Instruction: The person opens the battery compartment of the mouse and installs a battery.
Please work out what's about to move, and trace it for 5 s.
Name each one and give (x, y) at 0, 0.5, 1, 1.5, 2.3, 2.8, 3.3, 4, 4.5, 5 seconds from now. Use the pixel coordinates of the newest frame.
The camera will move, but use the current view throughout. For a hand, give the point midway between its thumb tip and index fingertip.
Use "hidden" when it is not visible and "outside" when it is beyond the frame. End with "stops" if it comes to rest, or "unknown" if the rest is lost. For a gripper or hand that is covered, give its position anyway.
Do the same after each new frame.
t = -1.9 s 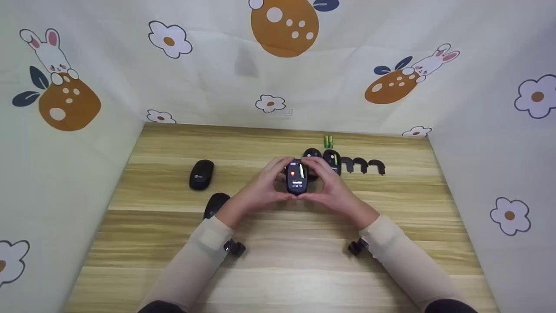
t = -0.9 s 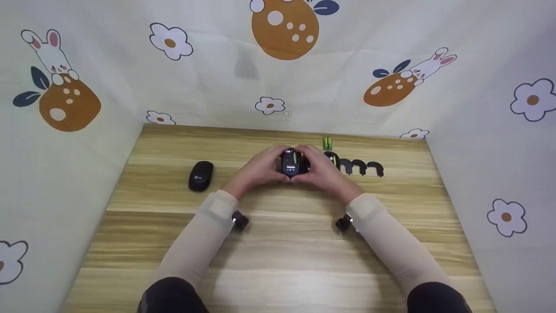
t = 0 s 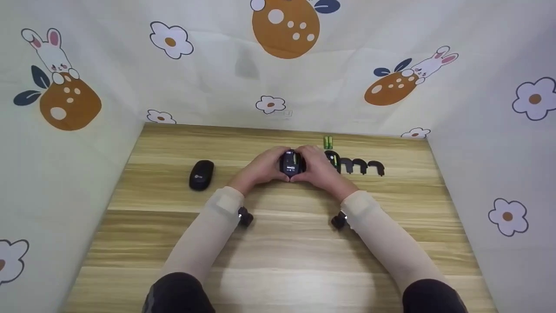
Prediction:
black wireless mouse: (216, 206) (216, 206) (216, 206) (216, 206) (216, 206) (218, 209) (218, 208) (235, 198) (257, 191) (279, 187)
left hand: (287, 168) (288, 167) (281, 166) (258, 175) (223, 200) (214, 211) (213, 211) (231, 203) (251, 194) (274, 191)
right hand: (288, 168) (289, 168) (291, 168) (275, 180) (237, 202) (221, 208) (215, 212) (231, 204) (254, 195) (275, 190)

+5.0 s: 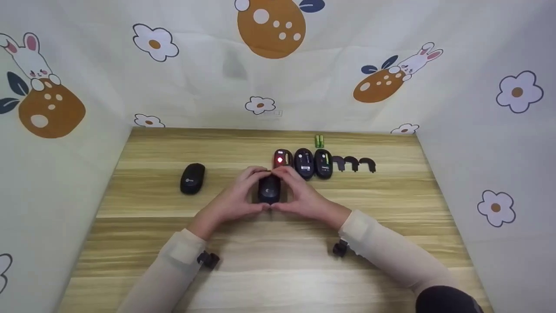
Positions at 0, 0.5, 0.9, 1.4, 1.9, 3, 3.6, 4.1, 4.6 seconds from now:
black wireless mouse: (269, 189) (284, 186) (293, 187) (295, 186) (297, 182) (295, 180) (293, 188) stops
left hand: (267, 192) (281, 190) (290, 191) (291, 189) (293, 187) (292, 183) (289, 180) (289, 183) (289, 185)
right hand: (268, 191) (283, 189) (293, 190) (295, 190) (297, 185) (295, 182) stops

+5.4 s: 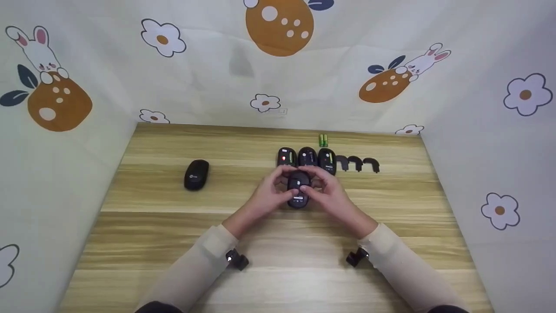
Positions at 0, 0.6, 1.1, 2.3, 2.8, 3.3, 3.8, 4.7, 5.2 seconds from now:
black battery cover: (299, 176) (302, 174) (311, 170) (367, 158) (386, 159) (388, 161) stops
right hand: (297, 181) (300, 179) (309, 173) (366, 161) (384, 161) (387, 163) (386, 164) (384, 159) (358, 148)

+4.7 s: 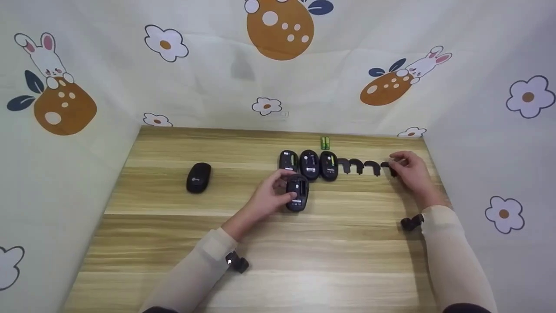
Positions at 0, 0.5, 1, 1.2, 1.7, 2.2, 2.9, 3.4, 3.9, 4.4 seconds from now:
green AA battery: (328, 143) (328, 143) (328, 143) (328, 143) (327, 141) (330, 141) (335, 139) (321, 161) (309, 175) (305, 182)
right hand: (386, 161) (360, 151) (333, 143) (327, 143) (323, 143) (325, 144) (333, 137) (319, 158) (307, 171) (301, 180)

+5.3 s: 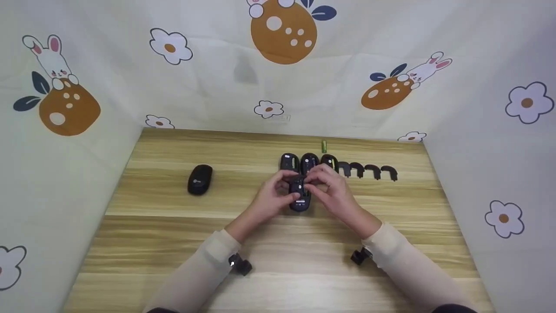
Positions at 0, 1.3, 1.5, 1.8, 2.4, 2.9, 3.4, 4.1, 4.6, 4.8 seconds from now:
black wireless mouse: (300, 193) (303, 191) (303, 191) (303, 191) (301, 189) (300, 188) (296, 186) (279, 177) (271, 170) (269, 167)
green AA battery: (306, 187) hidden hidden hidden (305, 184) (305, 183) (301, 181) (284, 171) (276, 165) (274, 162)
left hand: (295, 188) (299, 187) (299, 187) (299, 188) (295, 182) (295, 183) (291, 190) (272, 180) (264, 172) (262, 170)
right hand: (301, 187) (307, 189) (306, 185) (306, 183) (300, 190) (299, 192) (296, 190) (279, 180) (270, 173) (267, 171)

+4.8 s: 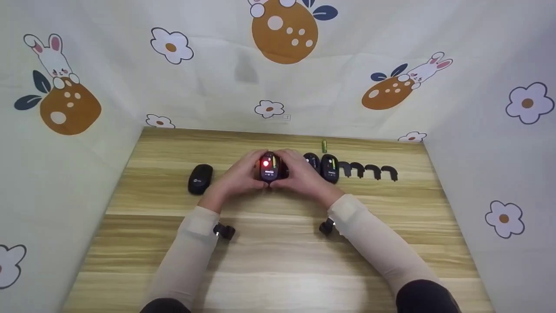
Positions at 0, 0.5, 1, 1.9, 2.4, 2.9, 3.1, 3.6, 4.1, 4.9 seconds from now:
left hand: (262, 170) (264, 168) (264, 170) (262, 171) (259, 170) (238, 168) (224, 165) (199, 170) (193, 181) (197, 183)
right hand: (268, 171) (267, 170) (266, 173) (267, 172) (266, 172) (252, 174) (241, 177) (219, 179) (206, 183) (199, 184)

